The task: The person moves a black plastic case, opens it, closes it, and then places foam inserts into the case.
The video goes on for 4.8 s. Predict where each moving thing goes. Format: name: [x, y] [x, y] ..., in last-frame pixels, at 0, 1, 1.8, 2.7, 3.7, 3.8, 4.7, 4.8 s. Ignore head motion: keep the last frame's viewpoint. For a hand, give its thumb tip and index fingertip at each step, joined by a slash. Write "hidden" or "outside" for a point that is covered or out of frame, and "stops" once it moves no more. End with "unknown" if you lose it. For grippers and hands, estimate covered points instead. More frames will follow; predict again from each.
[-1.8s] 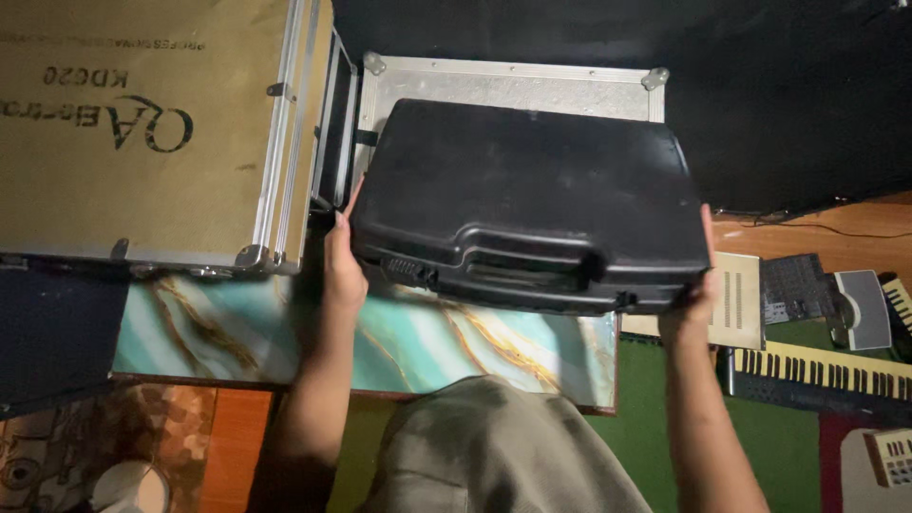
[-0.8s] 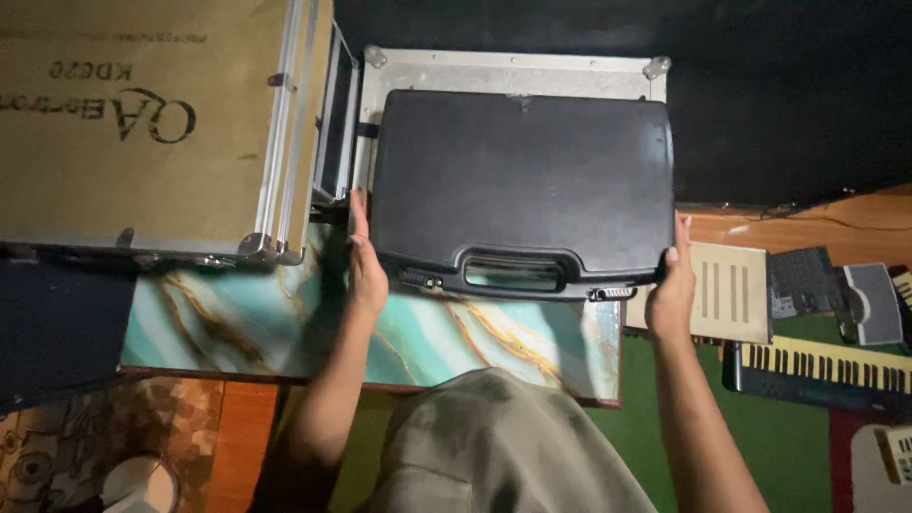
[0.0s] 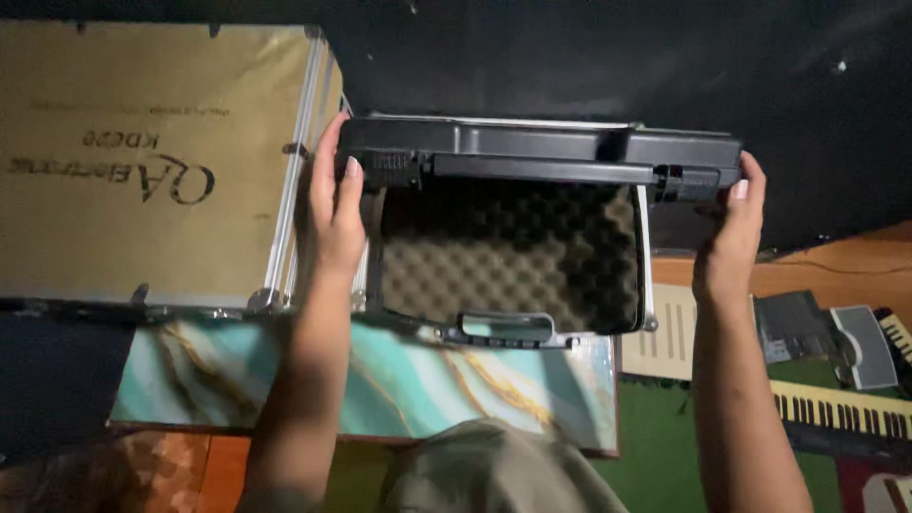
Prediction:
black plastic carrying case: [516, 228] [503, 239] [496, 239] [508, 282] [519, 213] [520, 209] [477, 246] [478, 247]
left hand: [354, 165]/[340, 119] [318, 196]/[336, 177] [367, 276]/[358, 256] [339, 298]/[319, 262] [340, 205]/[333, 181] [337, 210]/[331, 177] [548, 229]/[482, 138] [532, 239]/[467, 143]
right hand: [745, 183]/[734, 152] [739, 216]/[681, 200] [620, 280]/[634, 251] [694, 290]/[704, 251] [709, 250]/[693, 178] [707, 247]/[698, 177] [568, 345]/[585, 275] [587, 321]/[580, 255]

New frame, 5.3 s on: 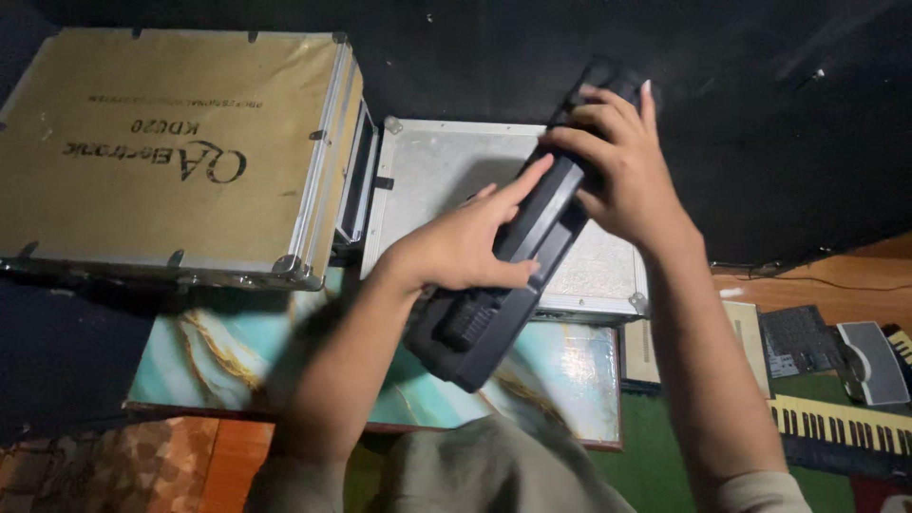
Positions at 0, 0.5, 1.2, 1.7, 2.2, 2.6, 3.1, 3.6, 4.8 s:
black plastic carrying case: [530, 228] [541, 216] [536, 227] [518, 199] stops
left hand: [531, 276]/[542, 157] [501, 234]/[529, 171] [513, 301]/[502, 260] [497, 298]/[492, 282] [399, 254]/[363, 227] [415, 270]/[388, 232] [404, 259]/[388, 235] [403, 257]/[382, 235] [446, 282]/[385, 229]
right hand: [571, 181]/[550, 136] [612, 187]/[612, 155] [563, 302]/[576, 260] [536, 299]/[537, 276] [614, 280]/[650, 257] [613, 289]/[643, 250] [619, 282]/[647, 246] [638, 271]/[646, 253] [578, 292]/[650, 246]

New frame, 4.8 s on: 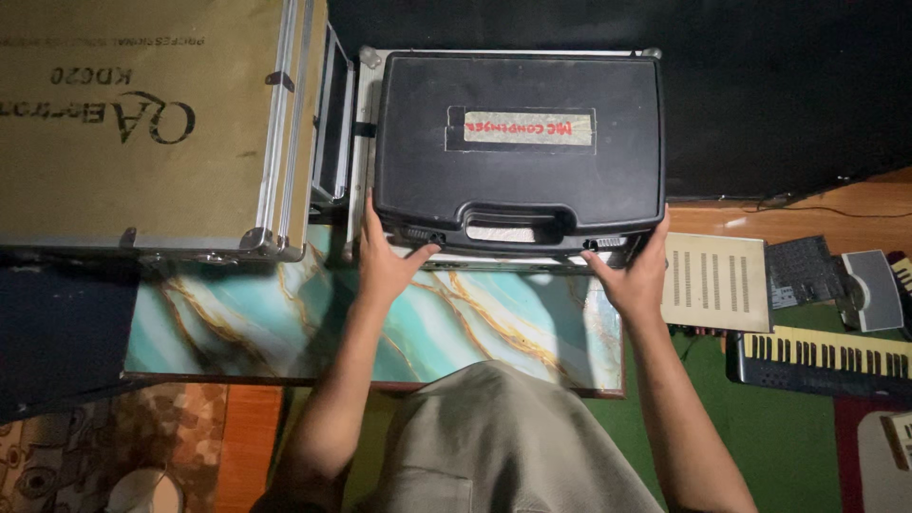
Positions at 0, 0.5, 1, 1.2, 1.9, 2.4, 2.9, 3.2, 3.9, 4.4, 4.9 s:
black plastic carrying case: [520, 151] [524, 146] [522, 147] [528, 150] [534, 175] [528, 129] [521, 106] [520, 107] [520, 101] stops
left hand: [439, 248]/[366, 191] [428, 241]/[373, 192] [394, 211]/[363, 174] [391, 203]/[362, 170] [389, 188]/[344, 136] outside outside outside outside [404, 28]/outside [443, 270]/[421, 218]
right hand: [584, 254]/[666, 202] [611, 247]/[665, 208] [643, 226]/[665, 195] [657, 219]/[687, 186] [724, 195]/[745, 164] outside outside outside outside [687, 49]/outside [602, 264]/[625, 211]

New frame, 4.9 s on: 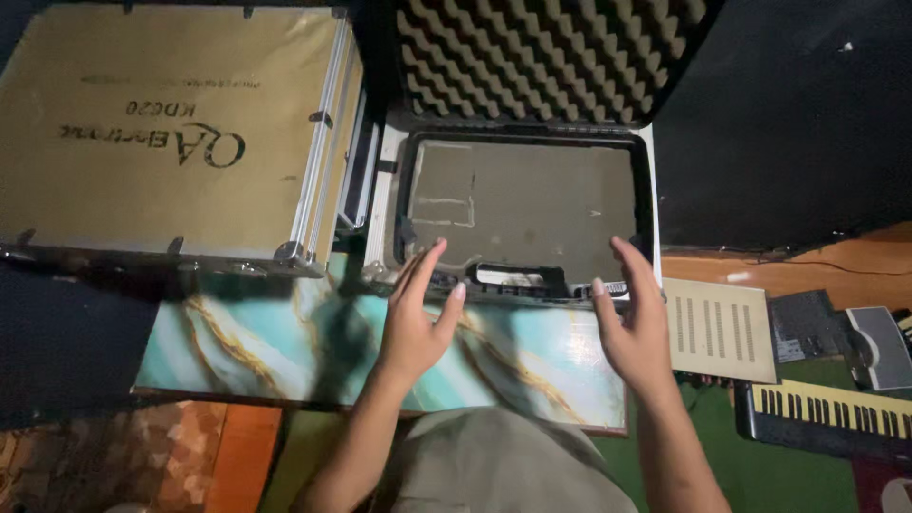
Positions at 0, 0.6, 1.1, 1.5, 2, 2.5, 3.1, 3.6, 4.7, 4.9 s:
left hand: [458, 288]/[440, 242] [426, 311]/[418, 284] [416, 328]/[417, 317] [506, 412]/[475, 414] outside outside outside outside outside outside
right hand: [596, 287]/[614, 241] [600, 329]/[610, 300] [587, 418]/[609, 393] outside outside outside outside outside outside outside

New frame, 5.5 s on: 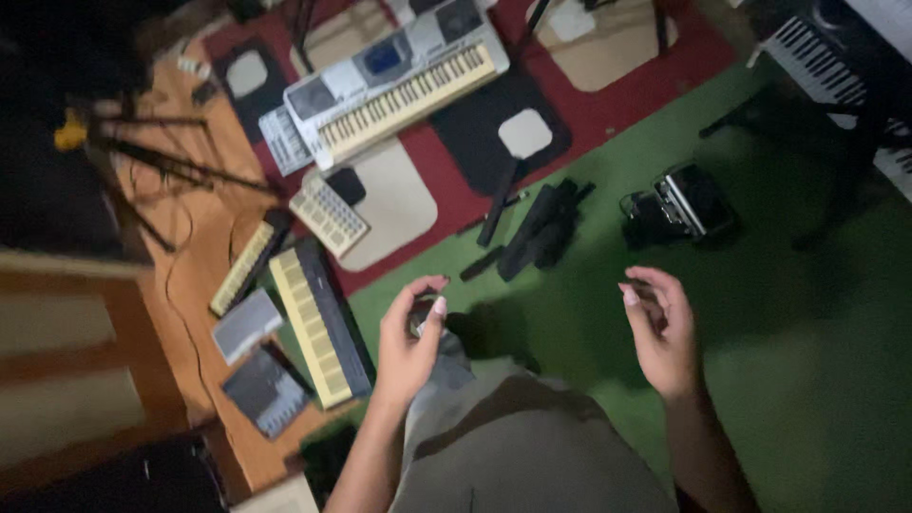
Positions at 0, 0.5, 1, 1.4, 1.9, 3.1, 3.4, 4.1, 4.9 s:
bundle of dark foam inserts and rods: [533, 228] [533, 228] [533, 228] [533, 228] [533, 228] [533, 228] [533, 228] [533, 228] [672, 204]
left hand: [440, 300]/[440, 280] [508, 234]/[514, 218] [556, 236]/[568, 226] [556, 241]/[562, 242] [553, 237]/[551, 241] [621, 233]/[645, 211] [605, 172]/[617, 161] [596, 151]/[593, 136] [660, 195]/[659, 180]
right hand: [628, 292]/[633, 269] [681, 302]/[697, 281] [688, 352]/[706, 339] [682, 354]/[697, 341] [664, 363]/[681, 353] [700, 390]/[724, 386] [690, 332]/[712, 327] [680, 266]/[699, 270] [676, 199]/[688, 217]

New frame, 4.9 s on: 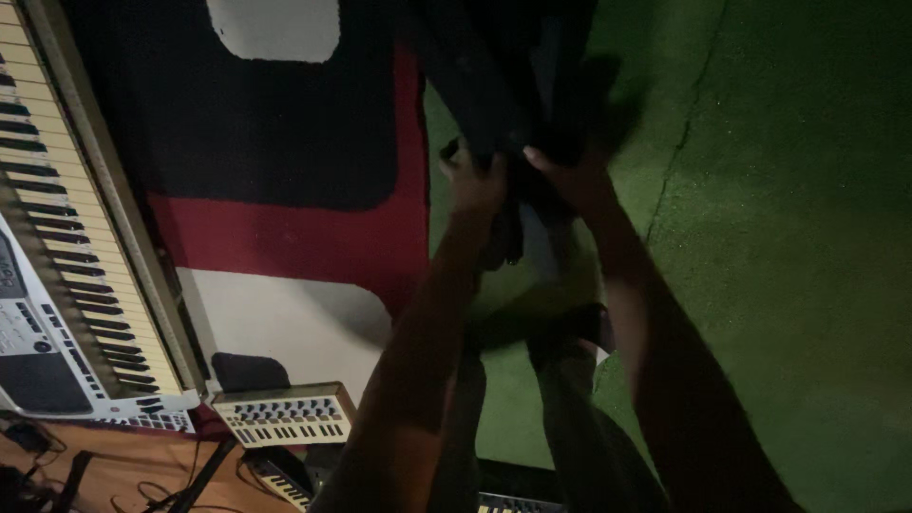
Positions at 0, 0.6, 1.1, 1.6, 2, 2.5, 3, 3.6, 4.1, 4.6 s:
bundle of dark foam inserts and rods: [506, 107] [511, 133] [497, 164] [482, 251] hidden hidden hidden hidden hidden hidden
left hand: [501, 160]/[470, 142] [508, 158]/[510, 150] [498, 176]/[506, 168] [494, 240]/[505, 233] [498, 334]/[454, 292] outside unknown
right hand: [528, 152]/[560, 128] [510, 183]/[525, 148] [507, 199]/[521, 183] [506, 253]/[504, 240] [513, 336]/[500, 314] outside/[548, 418] outside unknown

